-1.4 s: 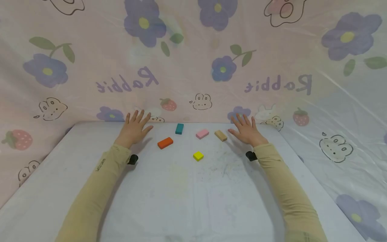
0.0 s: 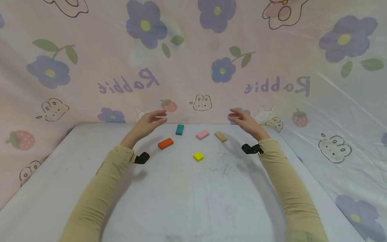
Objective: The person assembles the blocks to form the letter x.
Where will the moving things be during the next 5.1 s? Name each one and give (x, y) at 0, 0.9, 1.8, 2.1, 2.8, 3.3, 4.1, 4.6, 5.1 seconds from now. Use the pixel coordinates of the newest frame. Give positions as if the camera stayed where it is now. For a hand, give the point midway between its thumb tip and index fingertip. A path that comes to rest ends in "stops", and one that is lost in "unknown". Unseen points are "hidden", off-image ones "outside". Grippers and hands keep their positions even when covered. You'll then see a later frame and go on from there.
left hand: (167, 116) (185, 130) (198, 148) (201, 154) stops
right hand: (232, 114) (228, 123) (226, 130) (225, 132) (223, 135) (222, 136) stops

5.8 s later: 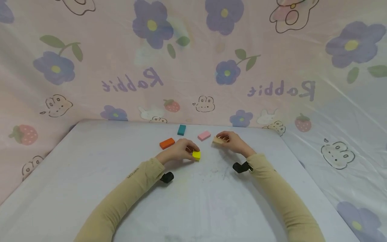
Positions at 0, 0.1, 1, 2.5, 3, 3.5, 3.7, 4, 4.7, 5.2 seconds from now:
natural wood block: (218, 141) (217, 142) (211, 159) (208, 165) stops
left hand: (199, 156) (199, 156) (197, 158) (196, 157) (195, 158) (195, 158) (196, 158) (196, 158) (197, 155) (191, 147)
right hand: (221, 141) (220, 142) (212, 160) (212, 166) stops

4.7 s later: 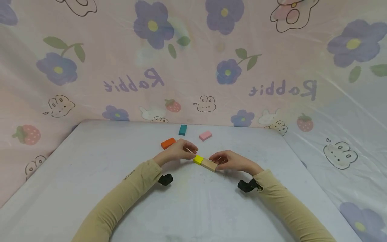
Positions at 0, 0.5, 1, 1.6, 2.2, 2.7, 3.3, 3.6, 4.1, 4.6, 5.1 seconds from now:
left hand: (198, 154) (192, 146) (179, 142) (170, 141) (171, 142) (172, 143) (172, 143) (172, 143) (172, 143) (172, 143) (176, 142)

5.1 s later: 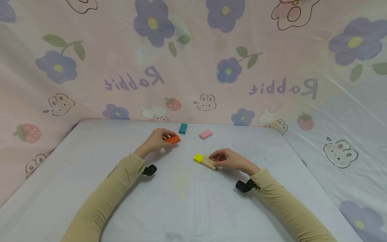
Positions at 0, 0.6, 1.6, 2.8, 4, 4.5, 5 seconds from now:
orange block: (172, 140) (180, 144) (187, 158) (189, 165) stops
left hand: (176, 141) (184, 145) (191, 160) (193, 167) stops

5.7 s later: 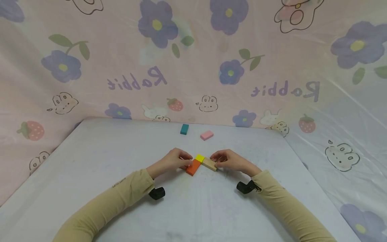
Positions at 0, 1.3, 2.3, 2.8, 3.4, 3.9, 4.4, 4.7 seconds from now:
right hand: (215, 163) (213, 157) (212, 138) (211, 135) (208, 135) stops

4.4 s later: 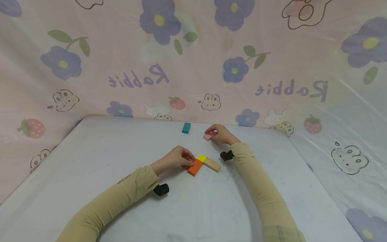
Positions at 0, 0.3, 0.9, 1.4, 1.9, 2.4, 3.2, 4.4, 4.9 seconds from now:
pink block: (209, 136) (209, 136) (211, 136) (214, 136) (213, 139) (208, 146) (206, 151) stops
right hand: (210, 136) (210, 137) (211, 137) (214, 137) (212, 140) (207, 148) (206, 153) (208, 146) (214, 142)

